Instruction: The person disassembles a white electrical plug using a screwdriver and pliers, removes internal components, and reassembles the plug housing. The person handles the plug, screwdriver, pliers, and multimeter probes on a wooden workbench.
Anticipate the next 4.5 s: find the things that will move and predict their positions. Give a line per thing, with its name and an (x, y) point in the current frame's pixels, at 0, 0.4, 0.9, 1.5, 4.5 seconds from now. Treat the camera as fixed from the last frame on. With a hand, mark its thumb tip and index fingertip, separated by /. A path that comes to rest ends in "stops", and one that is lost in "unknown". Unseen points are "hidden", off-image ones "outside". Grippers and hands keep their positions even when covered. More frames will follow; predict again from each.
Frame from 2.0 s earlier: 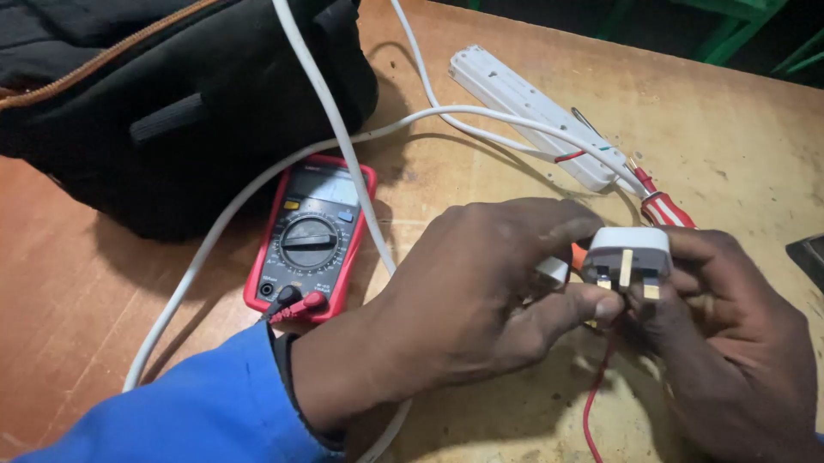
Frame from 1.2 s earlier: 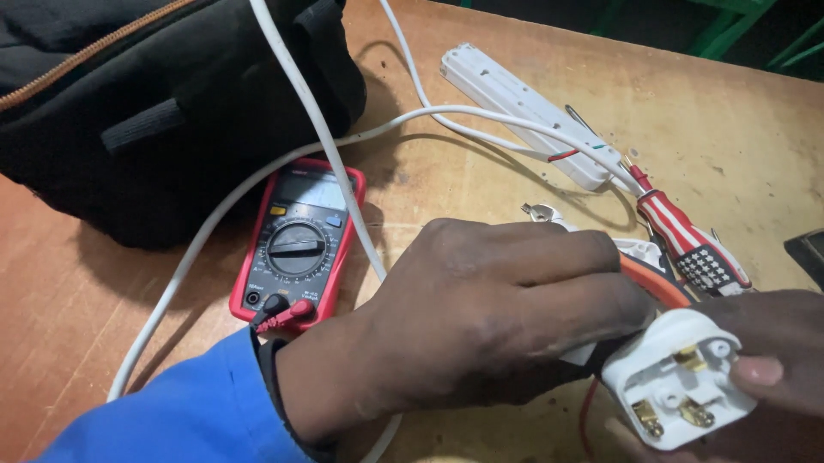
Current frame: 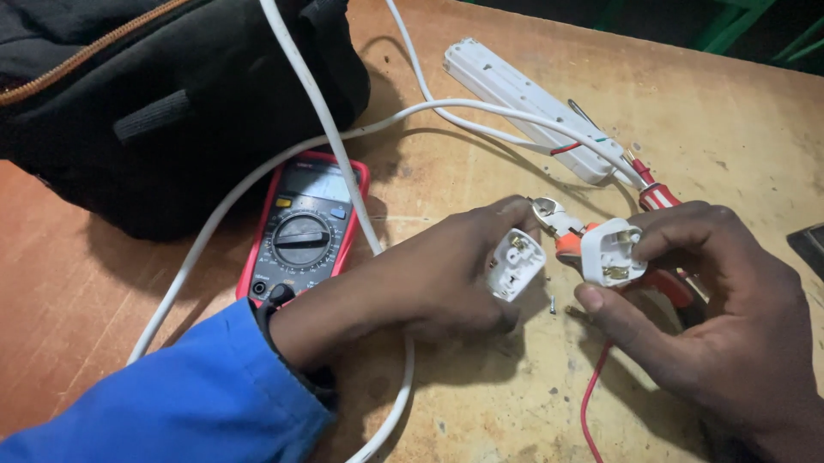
white three-pin plug base: (613, 253) (612, 258) (615, 260) (626, 292) (540, 190)
white plug cover: (515, 265) (495, 268) (489, 278) stops
left hand: (518, 314)/(538, 251) (495, 298)/(512, 256) (536, 292)/(550, 230) (593, 276)/(593, 275) (528, 167)/(533, 175)
right hand: (590, 294)/(638, 261) (623, 274)/(617, 267) (626, 283)/(600, 266) (619, 345)/(622, 278) unknown

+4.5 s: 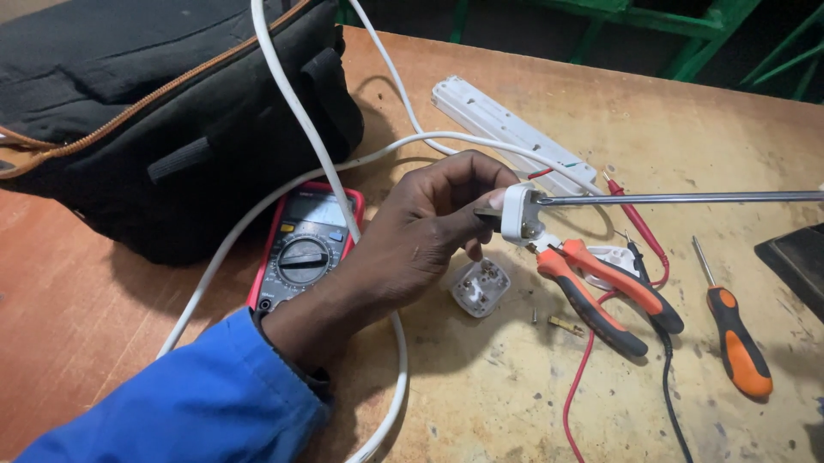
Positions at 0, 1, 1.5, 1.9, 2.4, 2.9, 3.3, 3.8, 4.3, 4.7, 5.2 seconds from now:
white three-pin plug base: (520, 213) (489, 204) (481, 208) (476, 220) (477, 242) (493, 230) (520, 257) (527, 267) stops
long red-and-white striped screwdriver: hidden hidden hidden hidden (723, 246) (658, 247) (662, 255) (665, 270) stops
orange-and-black screwdriver: (734, 334) (734, 334) (734, 334) (734, 334) (734, 334) (734, 334) (734, 334) (764, 254) (757, 325) (738, 327) (717, 324)
left hand: (508, 195)/(514, 201) (488, 182)/(489, 206) (465, 213)/(484, 223) (470, 206)/(468, 227) (448, 232)/(461, 236) (487, 215)/(479, 230) (519, 240)/(520, 251) (526, 261)/(536, 254) (523, 259)/(534, 251) (519, 254)/(527, 252) (517, 247)/(530, 255)

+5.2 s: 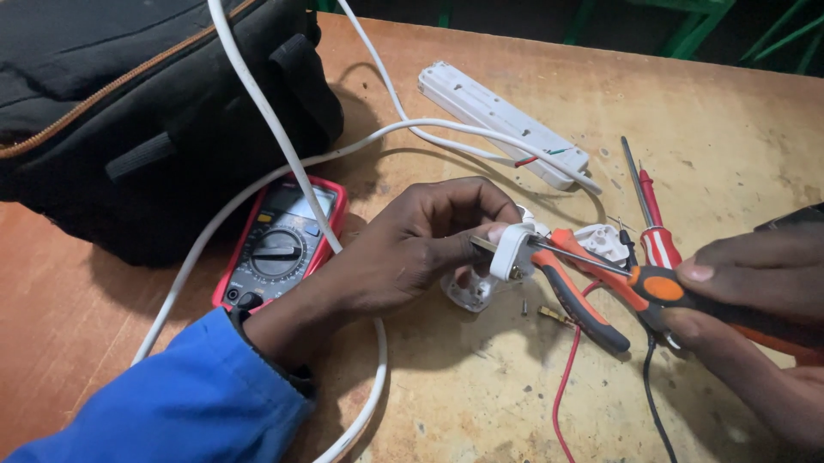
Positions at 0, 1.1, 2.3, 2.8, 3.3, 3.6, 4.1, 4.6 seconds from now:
white three-pin plug base: (512, 252) (513, 266) (513, 268) (523, 288) (517, 287) (516, 274) (522, 293) (521, 285)
orange-and-black screwdriver: (702, 298) (635, 331) (651, 324) (629, 333) (639, 328) (644, 338) (624, 343) (643, 330)
left hand: (504, 230)/(519, 238) (502, 237)/(495, 258) (509, 242)/(509, 246) (488, 276)/(501, 273) (467, 274)/(484, 281) (482, 258)/(477, 270) (467, 283)/(503, 281) (466, 279)/(492, 282)
right hand: (679, 319)/(695, 280) (590, 309)/(627, 346) (630, 300)/(622, 280) (632, 291)/(590, 375) (586, 325)/(613, 342) (578, 312)/(572, 279) (620, 305)/(601, 385) (584, 320)/(589, 317)

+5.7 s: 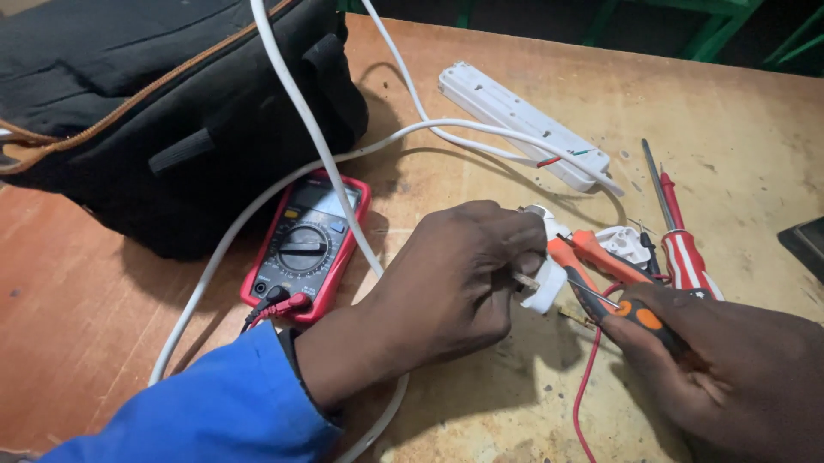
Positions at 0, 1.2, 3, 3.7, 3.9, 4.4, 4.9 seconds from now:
white three-pin plug base: (543, 286) (545, 288) (540, 248) (544, 277) (544, 294) (544, 300) (552, 290)
orange-and-black screwdriver: (659, 331) (630, 332) (718, 326) (657, 359) (659, 353) (662, 341) (669, 334)
left hand: (500, 275)/(511, 278) (490, 278)/(516, 279) (531, 224)/(561, 230) (529, 259)/(531, 268) (500, 279)/(529, 283) (485, 293)/(523, 292) (495, 287)/(525, 284)
right hand: (618, 323)/(615, 292) (637, 311)/(677, 376) (696, 339)/(713, 287) (660, 293)/(608, 333) (637, 306)/(617, 390) (623, 344)/(622, 321) (624, 334)/(631, 335)

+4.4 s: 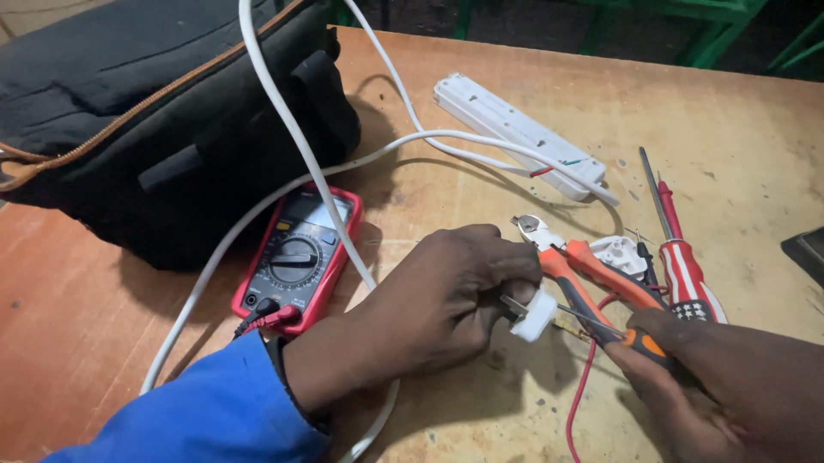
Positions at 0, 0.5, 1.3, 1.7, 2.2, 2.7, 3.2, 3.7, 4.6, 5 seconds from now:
white three-pin plug base: (534, 315) (541, 305) (538, 312) (535, 307) (542, 309) (534, 318) (541, 296) (538, 318) (552, 305) (548, 308)
orange-and-black screwdriver: (662, 355) (668, 349) (666, 352) (660, 354) (691, 369) (668, 358) (657, 331) (620, 346) (685, 372) (688, 365)
left hand: (474, 307)/(512, 307) (484, 301)/(514, 299) (484, 307)/(508, 302) (481, 291)/(505, 300) (480, 294)/(514, 300) (485, 313)/(508, 306) (479, 291)/(517, 290) (498, 318)/(510, 308) (487, 286)/(534, 293) (491, 302)/(520, 301)
right hand: (622, 358)/(620, 334) (621, 349)/(629, 349) (631, 346)/(623, 353) (602, 352)/(641, 372) (696, 294)/(606, 334) (624, 345)/(620, 333) (658, 341)/(634, 319) (615, 338)/(672, 408) (677, 322)/(633, 324) (685, 336)/(631, 321)

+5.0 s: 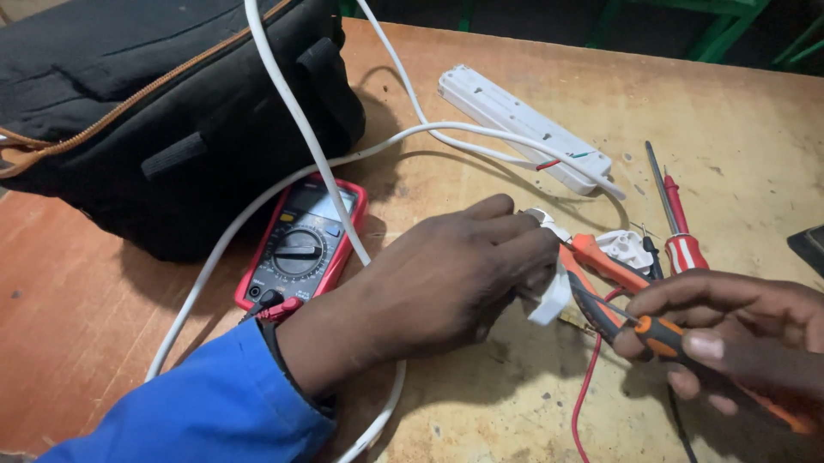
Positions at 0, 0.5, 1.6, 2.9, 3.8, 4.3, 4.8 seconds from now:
white three-pin plug base: (551, 297) (563, 309) (546, 304) (544, 307) (555, 278) (552, 276) (542, 286)
orange-and-black screwdriver: (689, 356) (715, 368) (653, 341) (668, 355) (724, 335) (747, 327) (715, 341)
left hand: (493, 292)/(522, 290) (510, 284)/(547, 298) (488, 298)/(501, 302) (492, 309)/(513, 301) (519, 267)/(577, 264) (541, 261)/(561, 276) (528, 269)/(528, 274)
right hand: (686, 328)/(632, 313) (696, 325)/(643, 378) (622, 348)/(644, 370) (625, 351)/(628, 336) unknown

